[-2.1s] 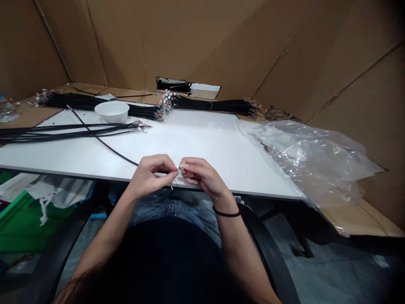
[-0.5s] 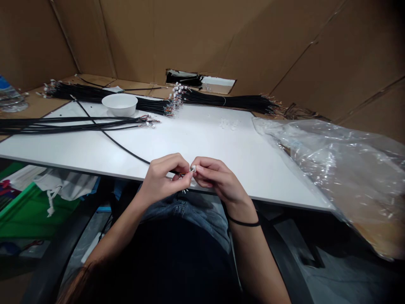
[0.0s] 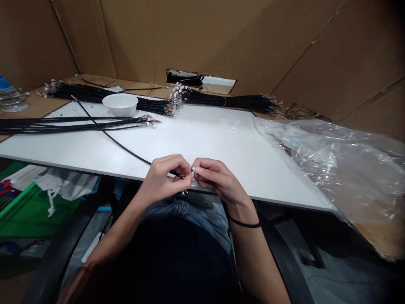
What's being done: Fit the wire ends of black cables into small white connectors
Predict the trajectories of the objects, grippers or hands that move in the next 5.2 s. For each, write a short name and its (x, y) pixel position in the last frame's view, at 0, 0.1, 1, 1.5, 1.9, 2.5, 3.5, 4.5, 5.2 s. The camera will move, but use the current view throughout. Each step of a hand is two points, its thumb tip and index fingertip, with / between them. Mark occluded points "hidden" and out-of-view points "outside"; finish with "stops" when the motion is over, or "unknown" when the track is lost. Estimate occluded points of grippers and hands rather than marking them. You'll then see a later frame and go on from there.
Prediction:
black cable with thin wire ends: (122, 147) (122, 147) (123, 149) (121, 149) (120, 147) (120, 148) (117, 147) (117, 149) (112, 149)
left hand: (191, 174)/(187, 178) (191, 174)/(188, 178) (191, 169)/(192, 176) (187, 173)/(187, 184) (191, 171)/(191, 178) (191, 170)/(189, 176) (189, 169)/(191, 162) (188, 164)/(189, 161) (185, 165)/(189, 159)
right hand: (194, 168)/(196, 179) (193, 168)/(196, 179) (193, 165)/(199, 176) (188, 170)/(196, 180) (193, 166)/(195, 178) (194, 164)/(202, 180) (197, 163)/(204, 177) (197, 165)/(198, 177) (195, 172)/(188, 165)

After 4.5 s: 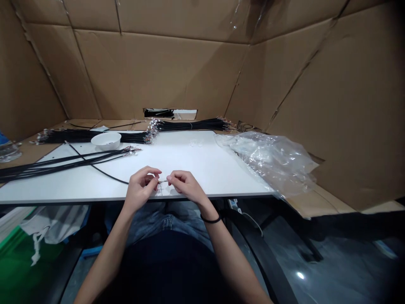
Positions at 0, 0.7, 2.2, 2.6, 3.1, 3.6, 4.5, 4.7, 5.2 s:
left hand: (161, 177)/(162, 175) (158, 178)/(160, 174) (159, 180)/(163, 175) (157, 180)/(164, 177) (158, 183)/(164, 177) (159, 184)/(165, 178) (160, 186)/(161, 184) (160, 189)/(161, 185) (161, 186)/(160, 188)
right hand: (165, 176)/(170, 186) (166, 182)/(163, 179) (167, 176)/(168, 187) (168, 174)/(168, 186) stops

